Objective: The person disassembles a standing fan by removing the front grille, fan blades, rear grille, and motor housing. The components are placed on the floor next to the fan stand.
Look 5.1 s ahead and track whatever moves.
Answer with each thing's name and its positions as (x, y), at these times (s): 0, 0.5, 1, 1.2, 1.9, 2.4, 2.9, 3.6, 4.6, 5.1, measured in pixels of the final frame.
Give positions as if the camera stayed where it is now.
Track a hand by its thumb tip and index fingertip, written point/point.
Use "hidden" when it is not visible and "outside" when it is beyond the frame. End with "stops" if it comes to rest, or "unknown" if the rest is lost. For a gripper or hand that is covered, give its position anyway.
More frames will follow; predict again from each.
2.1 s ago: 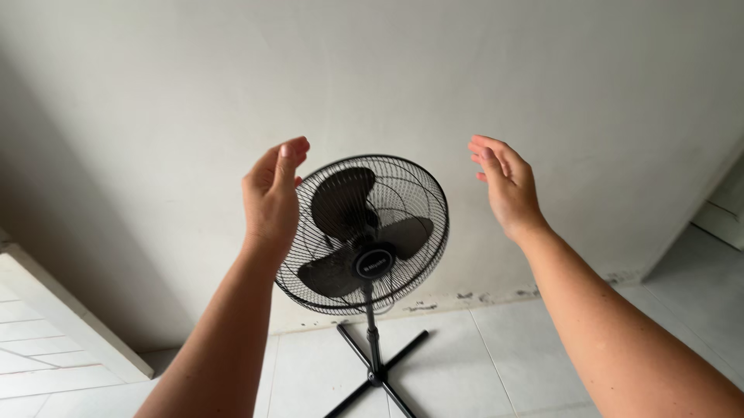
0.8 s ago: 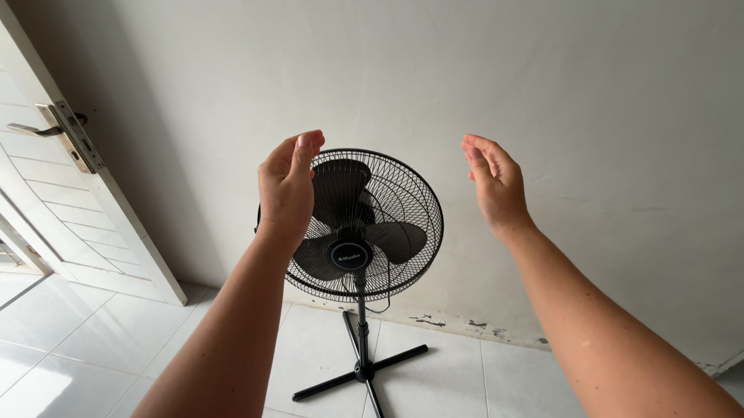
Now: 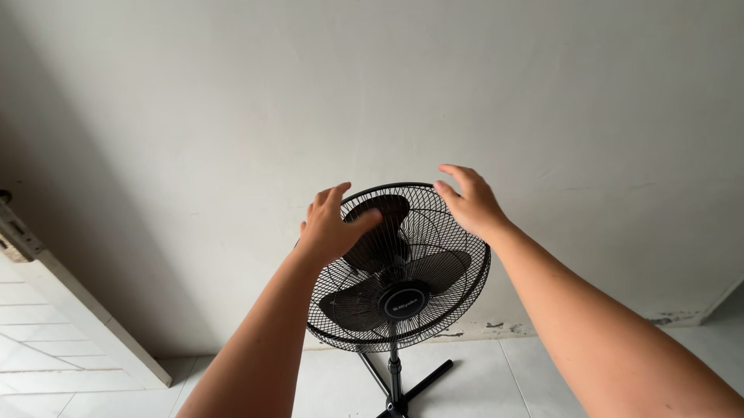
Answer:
front wire fan grille: (401, 282) (395, 274) (399, 269) (398, 268) (400, 270) (397, 266) (390, 265) (386, 269) (372, 271) (357, 297)
black grille retaining ring: (396, 264) (389, 258) (397, 251) (396, 252) (399, 252) (394, 249) (388, 249) (383, 252) (352, 357) (351, 316)
left hand: (378, 219)/(345, 187) (370, 251)/(350, 190) (366, 259)/(353, 195) (369, 260)/(352, 197) (375, 256)/(355, 195) (374, 253)/(354, 196) (363, 232)/(295, 241) (326, 283)/(332, 314) (351, 301)/(370, 298) (331, 286)/(357, 287)
right hand: (436, 183)/(441, 166) (420, 186)/(435, 183) (429, 166)/(440, 192) (429, 163)/(445, 190) (428, 178)/(446, 190) (437, 175)/(446, 187) (436, 179)/(447, 189) (423, 185)/(436, 194) (405, 252)/(427, 223) (380, 275)/(389, 241)

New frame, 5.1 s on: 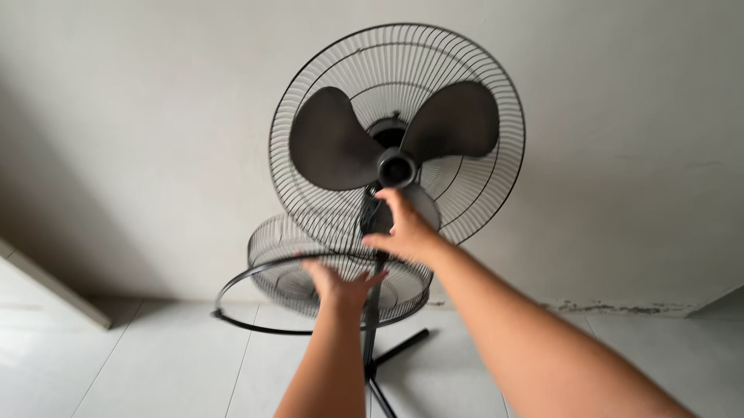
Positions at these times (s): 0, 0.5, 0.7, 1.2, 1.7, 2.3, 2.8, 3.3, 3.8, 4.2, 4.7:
front wire fan grille: (331, 269) (318, 275) (318, 277) (328, 280) (306, 302) (263, 324) (227, 360) (228, 347) (207, 329) (250, 355) (297, 357)
black grille retaining ring: (321, 294) (315, 327) (332, 327) (320, 304) (315, 359) (118, 300) (60, 284) (165, 318) (189, 321) (240, 337) (300, 344)
left hand: (296, 254)/(331, 254) (284, 257)/(322, 247) (286, 261)/(319, 261) (283, 260)/(323, 263) (244, 291)/(272, 307) (32, 288)/(38, 300) outside outside (66, 413)/(72, 400) (141, 362)/(155, 357) (197, 329)/(197, 322)
right hand: (365, 244)/(379, 199) (343, 269)/(366, 230) (349, 275)/(366, 226) (358, 274)/(366, 248) (320, 313)/(324, 280) (256, 386)/(262, 337) outside outside (150, 409)/(146, 383) (200, 384)/(202, 353) (280, 383)/(272, 374)

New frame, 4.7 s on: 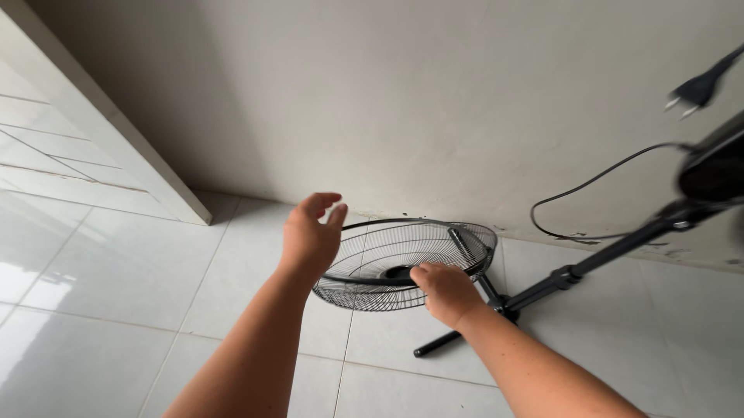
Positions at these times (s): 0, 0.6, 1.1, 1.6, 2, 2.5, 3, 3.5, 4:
front wire fan grille: (398, 266) (418, 260) (412, 277) (418, 274) stops
black grille retaining ring: (400, 252) (420, 253) (421, 270) (420, 277) stops
left hand: (345, 206)/(338, 198) (363, 239)/(364, 237) (367, 243)/(369, 240) (348, 202)/(352, 201) outside/(327, 92) unknown
right hand: (429, 295)/(422, 283) (438, 292)/(434, 279) (432, 309)/(440, 304) (417, 240)/(419, 236) (429, 119)/(419, 124) unknown

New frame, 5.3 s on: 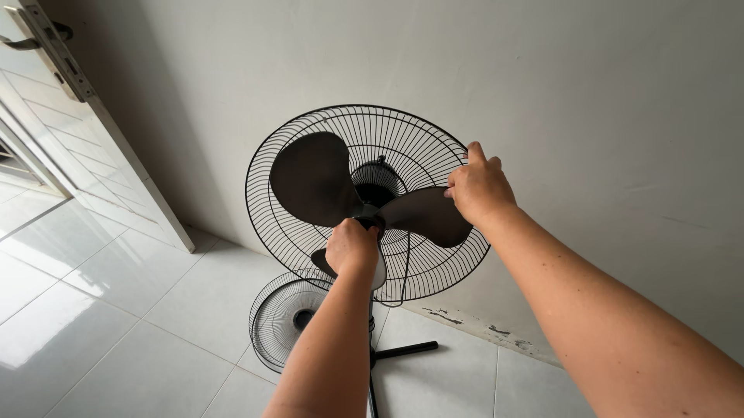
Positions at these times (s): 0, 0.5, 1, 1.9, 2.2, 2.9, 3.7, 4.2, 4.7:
left hand: (375, 230)/(359, 239) (368, 222)/(361, 235) (367, 221)/(361, 238) (373, 227)/(355, 242) (373, 231)/(369, 251) (365, 228)/(367, 245) (373, 228)/(363, 245) (361, 232)/(375, 251) (365, 225)/(371, 242)
right hand: (448, 194)/(451, 189) (447, 195)/(457, 195) (451, 199)/(459, 201) (450, 202)/(457, 209) (452, 205)/(459, 211) (456, 210)/(459, 213) (453, 209)/(451, 208) (455, 209)/(455, 208) (455, 210)/(457, 211)

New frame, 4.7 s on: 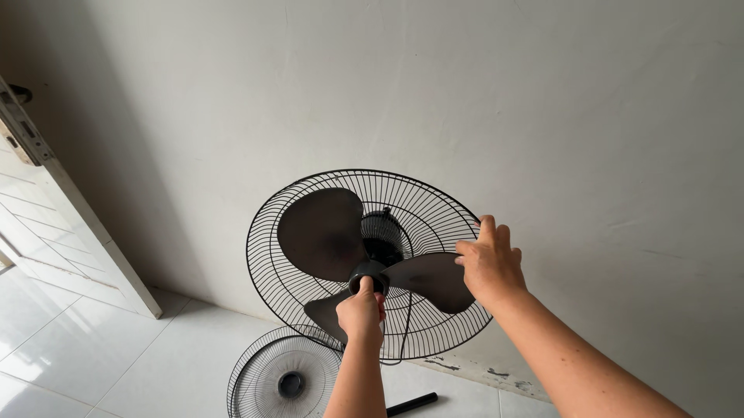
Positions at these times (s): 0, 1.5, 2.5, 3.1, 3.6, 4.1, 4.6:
three-blade fan propeller: (370, 273) (370, 273) (370, 273) (374, 284) (375, 285) (376, 287) (372, 296)
black blade cap nut: (369, 283) (365, 281) (381, 304) (385, 294) (381, 296) (379, 299) (373, 307)
left hand: (370, 277)/(378, 295) (377, 280)/(361, 291) (377, 236)/(368, 241) (362, 291)/(377, 274) (363, 291)/(376, 277) (361, 289)/(377, 275) (360, 297)/(375, 280)
right hand: (462, 258)/(464, 258) (450, 252)/(452, 250) (402, 283)/(412, 299) (374, 299)/(389, 308) (369, 297)/(382, 305) (374, 296)/(377, 309) (368, 319)/(381, 310)

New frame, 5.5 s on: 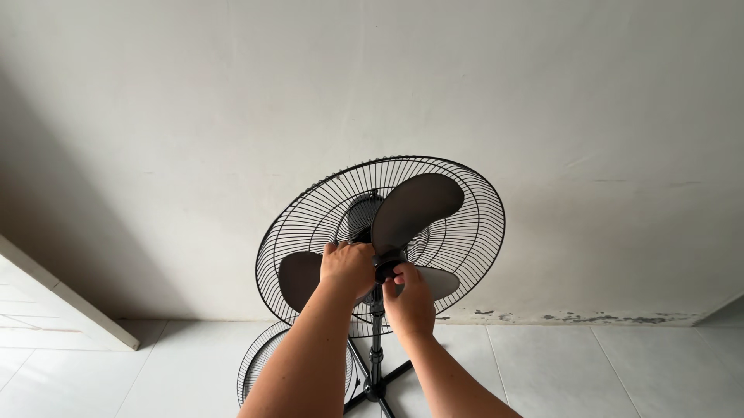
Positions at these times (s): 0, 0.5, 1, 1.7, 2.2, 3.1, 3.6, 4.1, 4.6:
left hand: (370, 271)/(373, 259) (382, 278)/(372, 269) (373, 275)/(366, 268) (371, 269)/(326, 247) (346, 289)/(362, 241) (364, 285)/(349, 240) (365, 327)/(354, 296) (372, 299)/(354, 259) (362, 265)/(359, 267)
right hand: (388, 279)/(395, 274) (400, 282)/(403, 271) (402, 281)/(398, 264) (386, 282)/(399, 272) (383, 273)/(402, 280) (388, 269)/(397, 293) (403, 263)/(403, 282) (391, 267)/(393, 289) (384, 267)/(393, 285)

